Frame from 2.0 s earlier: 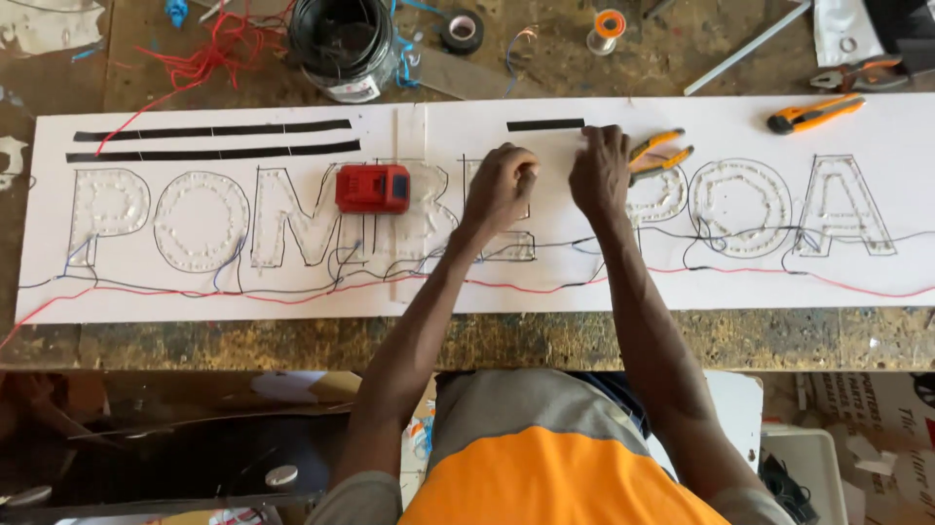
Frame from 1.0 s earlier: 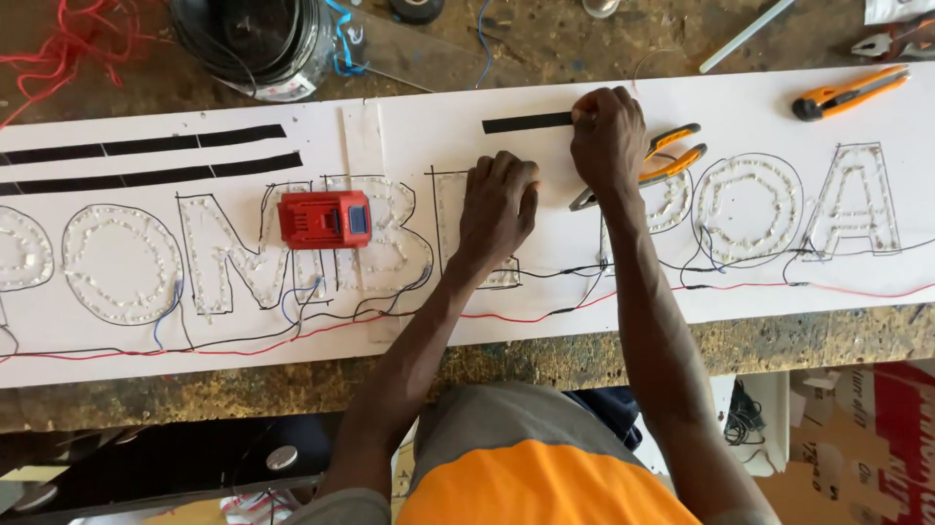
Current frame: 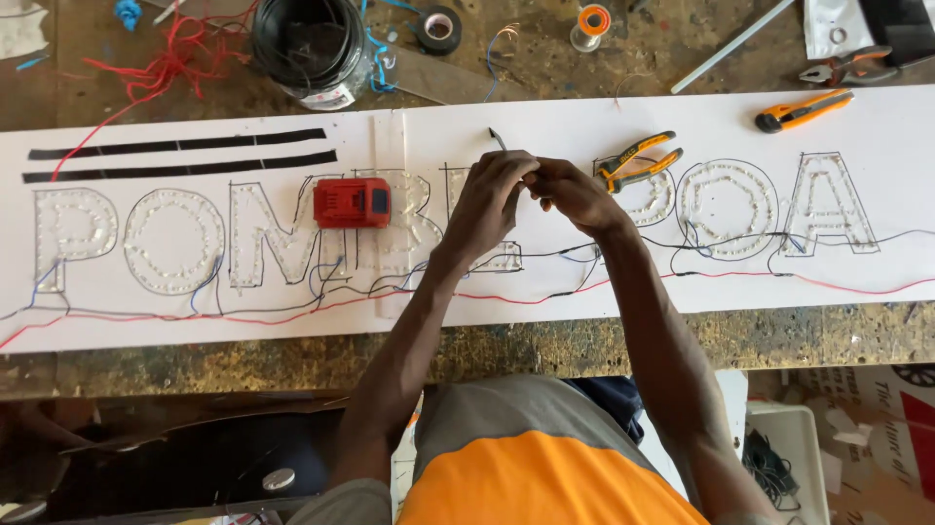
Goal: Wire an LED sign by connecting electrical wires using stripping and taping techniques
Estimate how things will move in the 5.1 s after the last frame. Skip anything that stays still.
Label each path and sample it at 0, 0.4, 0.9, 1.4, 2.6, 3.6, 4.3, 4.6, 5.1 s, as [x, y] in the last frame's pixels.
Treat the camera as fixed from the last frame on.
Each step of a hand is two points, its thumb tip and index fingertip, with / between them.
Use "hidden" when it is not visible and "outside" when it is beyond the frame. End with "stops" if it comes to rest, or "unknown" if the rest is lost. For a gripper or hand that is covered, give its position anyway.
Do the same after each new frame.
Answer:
short black tape strip: [500, 141] [544, 214] [502, 292] [448, 358] [477, 358] [449, 310] [444, 298] stops
long red wire: [497, 298] [497, 298] [497, 298] [497, 298] [460, 281] [454, 276] stops
left hand: [517, 187]/[541, 160] [538, 206]/[538, 201] [505, 258]/[498, 263] [478, 294]/[474, 299] [449, 285]/[456, 285] [442, 282]/[444, 280] [439, 279]/[447, 267] [440, 273]/[446, 267] [440, 277]/[441, 259]
right hand: [528, 184]/[520, 185] [550, 193]/[544, 190] [514, 249]/[495, 234] [483, 307]/[473, 297] [479, 310]/[470, 313] [456, 274]/[449, 284] stops

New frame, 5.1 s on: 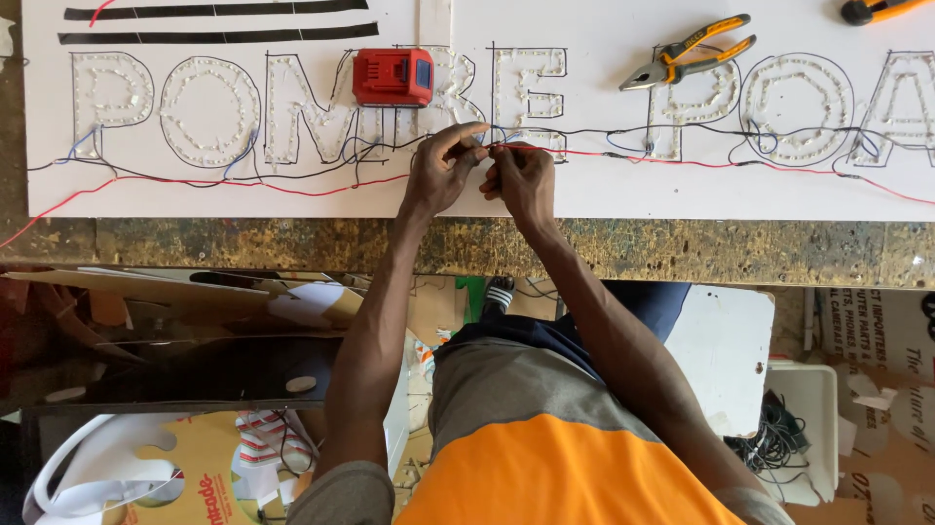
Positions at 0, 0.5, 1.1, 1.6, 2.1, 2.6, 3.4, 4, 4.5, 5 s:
short black tape strip: [492, 155] [491, 145] [492, 146] [494, 153] [497, 171] [496, 143] [503, 141] [502, 183] [493, 160] [523, 140]
long red wire: [494, 146] [492, 144] [495, 148] [493, 151] [490, 164] [490, 156] [502, 165] [501, 165] [493, 165] [513, 159]
left hand: [484, 149]/[488, 128] [485, 148]/[488, 122] [483, 148]/[489, 127] [484, 148]/[496, 142] [479, 152]/[494, 155] [484, 158]/[492, 158] [484, 167]/[503, 166] [496, 166]/[510, 155] [498, 157]/[502, 158] [496, 169]/[518, 157]
right hand: [498, 146]/[488, 157] [496, 148]/[488, 151] [493, 151]/[489, 151] [510, 148]/[491, 158] [482, 180]/[482, 189] [496, 121]/[489, 136] [557, 113]/[518, 119] [513, 203]/[492, 143] [494, 163]/[481, 157] [521, 133]/[524, 133]

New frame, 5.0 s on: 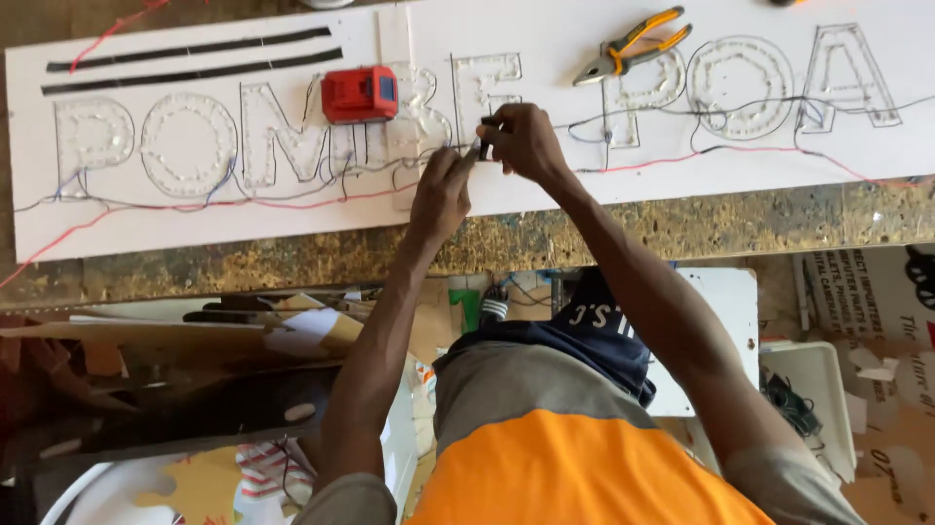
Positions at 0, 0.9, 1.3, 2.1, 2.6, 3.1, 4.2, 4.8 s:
short black tape strip: [485, 140] [476, 175] [465, 172] [487, 148] [476, 168] [483, 161] [480, 166] [478, 180]
left hand: [462, 169]/[481, 156] [463, 156]/[471, 151] [460, 161]/[473, 164] [475, 174]/[485, 166] [477, 177]/[471, 180] [471, 170]/[478, 169] stops
right hand: [482, 133]/[485, 134] [488, 189]/[457, 131] [473, 156]/[460, 162] [493, 136]/[492, 139] [488, 155]/[473, 150] [482, 154]/[474, 151] [486, 155]/[487, 133] [483, 170]/[476, 154]

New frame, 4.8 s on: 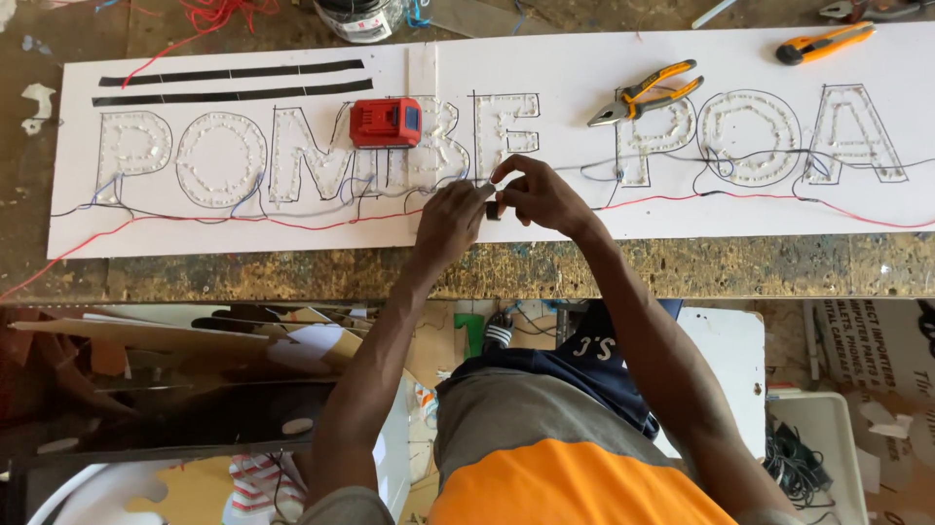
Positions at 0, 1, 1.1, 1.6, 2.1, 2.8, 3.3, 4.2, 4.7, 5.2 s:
short black tape strip: [492, 209] [480, 194] [482, 208] [488, 216] [487, 213] [488, 193] [488, 184] [474, 190] [482, 193] [489, 197]
long red wire: [492, 200] [480, 202] [480, 208] [491, 203] [490, 203] [488, 196] [484, 193] [474, 192] [493, 197] [489, 197]
left hand: [488, 204]/[489, 200] [470, 215]/[475, 183] [468, 210]/[476, 184] [482, 210]/[494, 206] [484, 215]/[493, 211] [487, 181]/[493, 185] [480, 198]/[488, 179] [476, 194]/[481, 197] [482, 208]/[495, 195] [482, 203]/[488, 202]
right hand: [498, 200]/[493, 184] [493, 208]/[481, 202] [493, 208]/[479, 211] [499, 203]/[515, 208] [501, 206]/[492, 212] [493, 202]/[496, 194] [496, 189]/[488, 190] [479, 193]/[479, 197] [495, 193]/[493, 201] [496, 198]/[485, 190]

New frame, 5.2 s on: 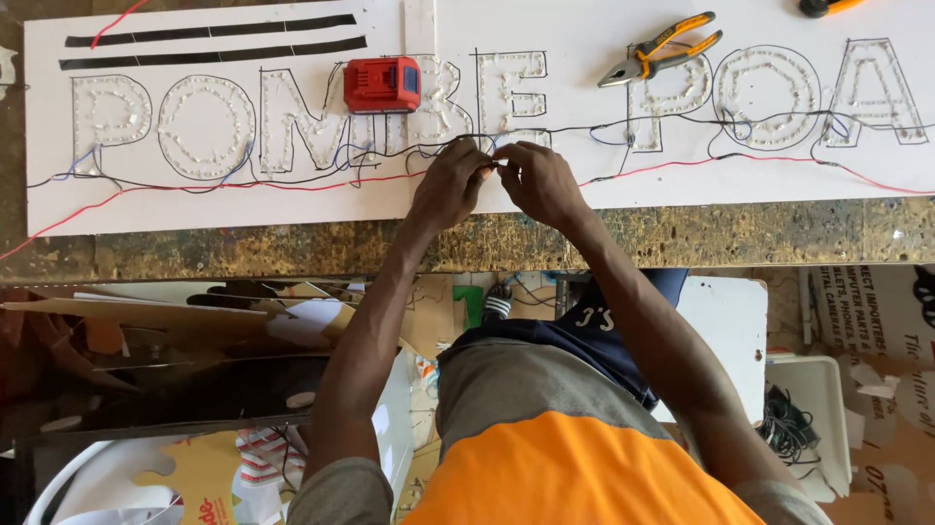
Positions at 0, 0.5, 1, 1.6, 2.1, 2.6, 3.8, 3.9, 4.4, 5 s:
short black tape strip: [494, 165] [499, 178] hidden hidden hidden hidden [472, 189] stops
long red wire: [494, 165] [499, 178] [499, 172] [502, 181] [517, 179] [515, 176] [498, 183] stops
long black wire: [560, 130] [560, 130] [560, 130] [560, 130] [560, 130] [560, 130] [558, 169] [557, 169] [546, 154] [546, 154]
left hand: [486, 171]/[492, 170] [493, 182]/[499, 176] [493, 170]/[498, 160] [502, 180]/[493, 185] [507, 173]/[484, 186] [492, 170]/[482, 161] [469, 175]/[475, 178] [468, 178]/[474, 178] [431, 180]/[451, 161] [476, 189]/[460, 162]
right hand: [502, 165]/[490, 158] [505, 173]/[512, 193] [515, 182]/[508, 187] [514, 182]/[510, 182] [539, 183]/[534, 170] [583, 179]/[583, 165] [591, 170]/[577, 175] [592, 174]/[577, 176] [589, 174]/[576, 157] [568, 179]/[566, 159]

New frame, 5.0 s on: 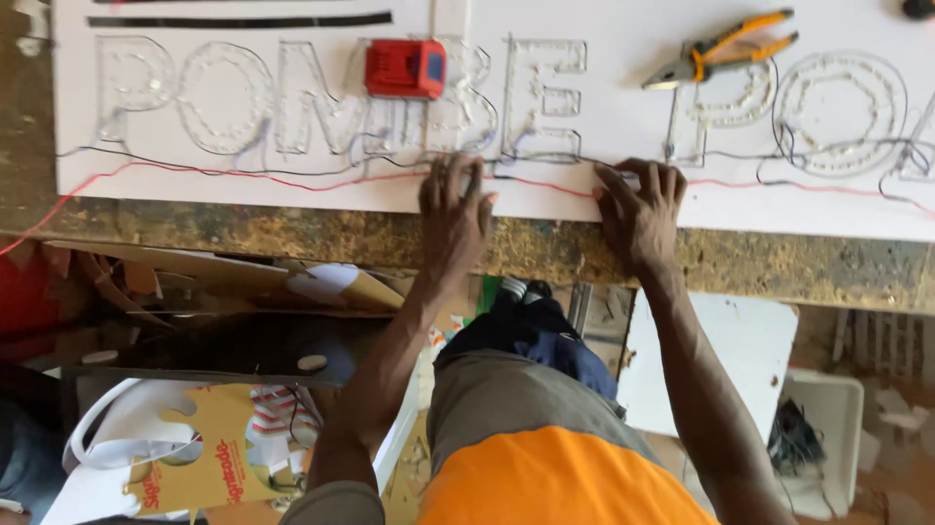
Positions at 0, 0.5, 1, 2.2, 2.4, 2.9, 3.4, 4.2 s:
short black tape strip: [354, 20] [354, 20] [354, 20] [370, 13] [374, 17] [352, 18] [182, 54] [230, 158]
red battery pack: [405, 69] [405, 69] [405, 69] [475, 33] [474, 29] [466, 24] [482, 33] [482, 33]
long red wire: [514, 178] [514, 178] [495, 185] [284, 104] stops
left hand: [495, 194]/[481, 163] [490, 193]/[483, 171] [479, 202]/[486, 186] [369, 13]/outside [374, 18]/[383, 12] [351, 39]/[348, 19] [186, 44]/[192, 46] [196, 140]/[200, 143]
right hand: [595, 191]/[596, 169] [566, 191]/[553, 173] [530, 207]/[521, 189] [456, 58]/outside [449, 51]/outside [441, 45]/outside [208, 29]/[193, 14] [258, 141]/[252, 146]

